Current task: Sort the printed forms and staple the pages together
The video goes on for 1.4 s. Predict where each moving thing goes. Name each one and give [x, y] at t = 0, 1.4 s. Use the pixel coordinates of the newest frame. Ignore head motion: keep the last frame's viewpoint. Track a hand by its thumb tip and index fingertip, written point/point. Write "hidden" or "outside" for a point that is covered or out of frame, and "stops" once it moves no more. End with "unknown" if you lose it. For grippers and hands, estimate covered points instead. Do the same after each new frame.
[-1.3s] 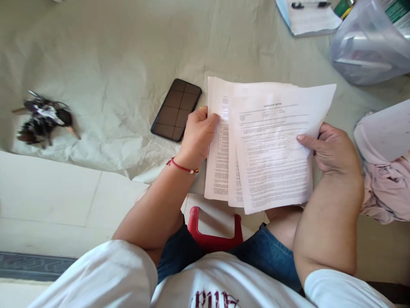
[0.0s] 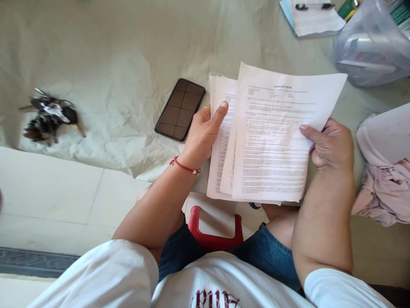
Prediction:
stack of printed forms: [223, 144] [246, 136]
bunch of printed form pages: [277, 135] [310, 117]
left hand: [229, 99]/[226, 114] [234, 115]/[229, 113]
right hand: [295, 128]/[307, 119] [334, 115]/[335, 114]

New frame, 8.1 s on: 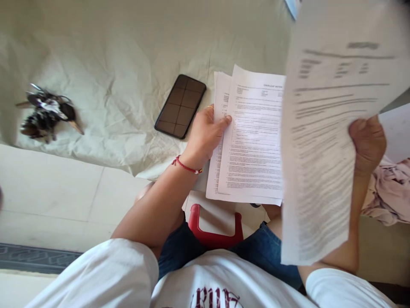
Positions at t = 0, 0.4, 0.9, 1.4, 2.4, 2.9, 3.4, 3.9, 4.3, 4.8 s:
stack of printed forms: [251, 139] [226, 144] [226, 144] [228, 144] [258, 139] stops
bunch of printed form pages: [324, 128] [283, 139] [278, 133] [277, 135] [329, 164] [368, 186] [368, 183] stops
left hand: [236, 116]/[233, 115] [233, 116]/[232, 113] [232, 114]/[231, 114] [230, 125]/[228, 119] [231, 123]/[234, 115] [233, 120]/[234, 112] stops
right hand: [347, 119]/[343, 103] [308, 125]/[316, 123] [300, 123]/[311, 123] [297, 128]/[303, 120] unknown

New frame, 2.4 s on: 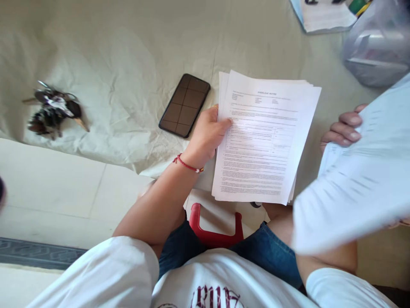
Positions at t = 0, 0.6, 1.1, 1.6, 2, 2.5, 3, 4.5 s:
bunch of printed form pages: [332, 165] [371, 187] [371, 185] stops

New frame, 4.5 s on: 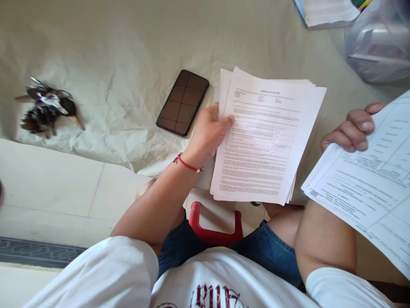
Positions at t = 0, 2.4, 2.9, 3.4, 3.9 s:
stack of printed forms: [263, 138] [261, 138] [235, 140] [231, 145] [230, 145]
bunch of printed form pages: [370, 182] hidden [292, 129] [283, 139] [292, 130]
left hand: [239, 117]/[238, 111] [236, 118]/[237, 112] [238, 119]/[236, 110] [240, 107]/[233, 114] [235, 107]/[233, 115]

